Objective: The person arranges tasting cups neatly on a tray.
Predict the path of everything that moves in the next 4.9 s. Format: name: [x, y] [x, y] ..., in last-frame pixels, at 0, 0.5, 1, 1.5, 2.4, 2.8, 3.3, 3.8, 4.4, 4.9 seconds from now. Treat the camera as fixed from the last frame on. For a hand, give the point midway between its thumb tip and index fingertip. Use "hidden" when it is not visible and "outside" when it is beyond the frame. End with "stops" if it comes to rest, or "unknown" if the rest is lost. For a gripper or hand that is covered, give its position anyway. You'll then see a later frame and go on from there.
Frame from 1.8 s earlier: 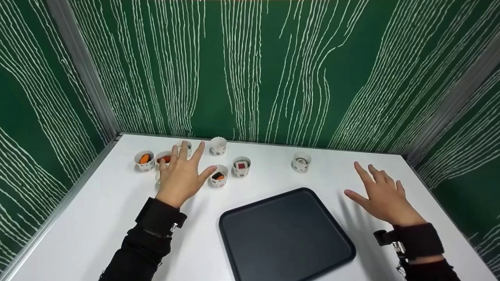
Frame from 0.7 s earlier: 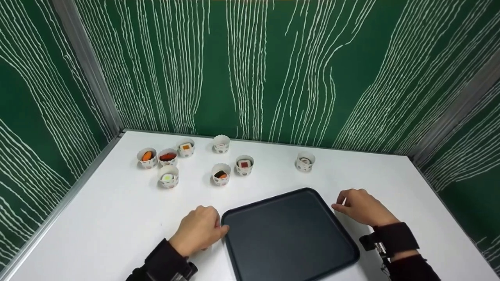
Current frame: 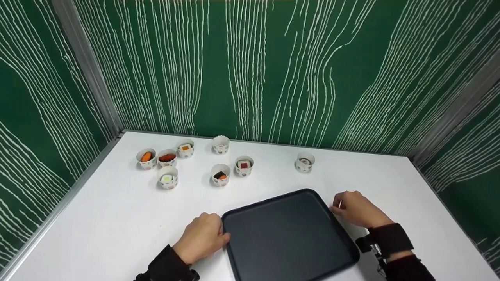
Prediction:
left hand: [231, 237] [232, 238] [234, 230] [235, 216] [236, 212] [237, 212] [237, 213] [234, 190] [231, 172] [231, 174]
right hand: [341, 209] [338, 210] [341, 214] [344, 223] [348, 231] [348, 230] [349, 230] [348, 225] [350, 221] [348, 220]

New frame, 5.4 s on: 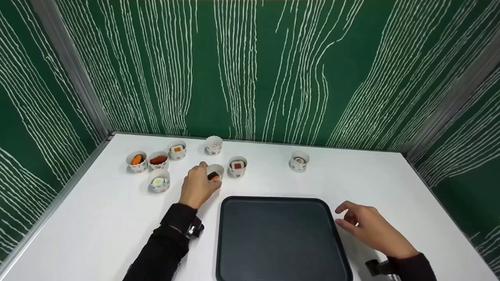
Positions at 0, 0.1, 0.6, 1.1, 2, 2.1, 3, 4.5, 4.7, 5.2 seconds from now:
paper cup with seaweed-wrapped salmon sushi: [214, 175] [214, 173] [225, 174] [239, 186] [271, 214] [275, 219] [285, 229] [292, 228] stops
left hand: [223, 173] [222, 173] [235, 173] [251, 184] [282, 215] [285, 219] [296, 229] stops
right hand: [344, 217] [344, 217] [345, 214] [343, 211] [327, 212] [322, 215] [306, 228] [303, 228] stops

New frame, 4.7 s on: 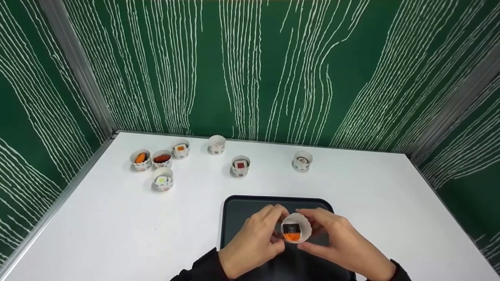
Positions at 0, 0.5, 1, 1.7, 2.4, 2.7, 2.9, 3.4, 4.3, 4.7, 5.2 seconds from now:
paper cup with seaweed-wrapped salmon sushi: [295, 229] [297, 229] [297, 230] [291, 223] [266, 209] [253, 207] [246, 207] stops
left hand: [295, 228] [296, 228] [295, 230] [284, 224] [242, 187] [238, 184] [236, 183] [234, 182] [237, 183] [238, 184] [246, 188]
right hand: [305, 228] [304, 228] [303, 228] [297, 223] [273, 207] [260, 205] [254, 205] [248, 203] [251, 201] [257, 200] [276, 199]

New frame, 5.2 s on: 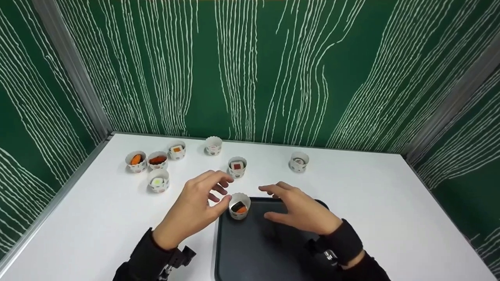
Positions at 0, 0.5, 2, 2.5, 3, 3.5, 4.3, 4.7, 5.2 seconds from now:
paper cup with orange roe sushi: [136, 161] [136, 161] [136, 161] [136, 161] [140, 161] [137, 162] [136, 156] [142, 153] [163, 153]
left hand: [242, 189] [234, 184] [141, 155] [142, 159] [146, 159] [142, 161] [143, 154] [150, 151] [172, 152]
right hand: [272, 200] [283, 209] [303, 220] [305, 218] [307, 217] [307, 216] [307, 215] [308, 215] [309, 211]

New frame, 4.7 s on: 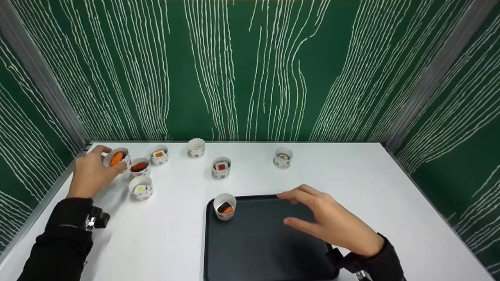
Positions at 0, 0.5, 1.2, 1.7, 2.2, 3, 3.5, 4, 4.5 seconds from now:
paper cup with orange roe sushi: [118, 160] [139, 158] [196, 184] [238, 206] [253, 215] [258, 217] [260, 216] [264, 217] [269, 219]
left hand: [130, 158] [151, 157] [209, 182] [252, 204] [267, 214] [271, 213] [264, 210] [263, 216] [267, 224]
right hand: [290, 208] [291, 204] [291, 204] [290, 204] [285, 209] [277, 217] [276, 217] [272, 218] [272, 219]

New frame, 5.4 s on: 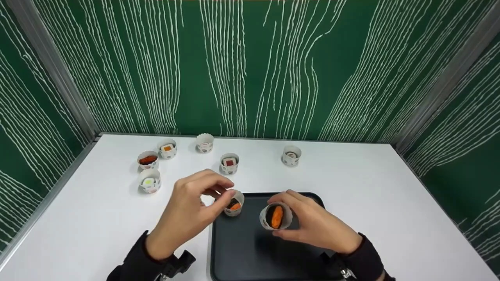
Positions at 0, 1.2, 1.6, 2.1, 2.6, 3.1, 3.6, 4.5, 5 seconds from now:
paper cup with orange roe sushi: [276, 216] [261, 202] stops
left hand: [244, 190] [226, 179] [225, 178] [224, 177] [216, 173] [202, 164] [185, 154] [158, 168] [159, 175]
right hand: [280, 217] [266, 202] [265, 203] [264, 200] [265, 198] [274, 194] [285, 197] [293, 203] [298, 214]

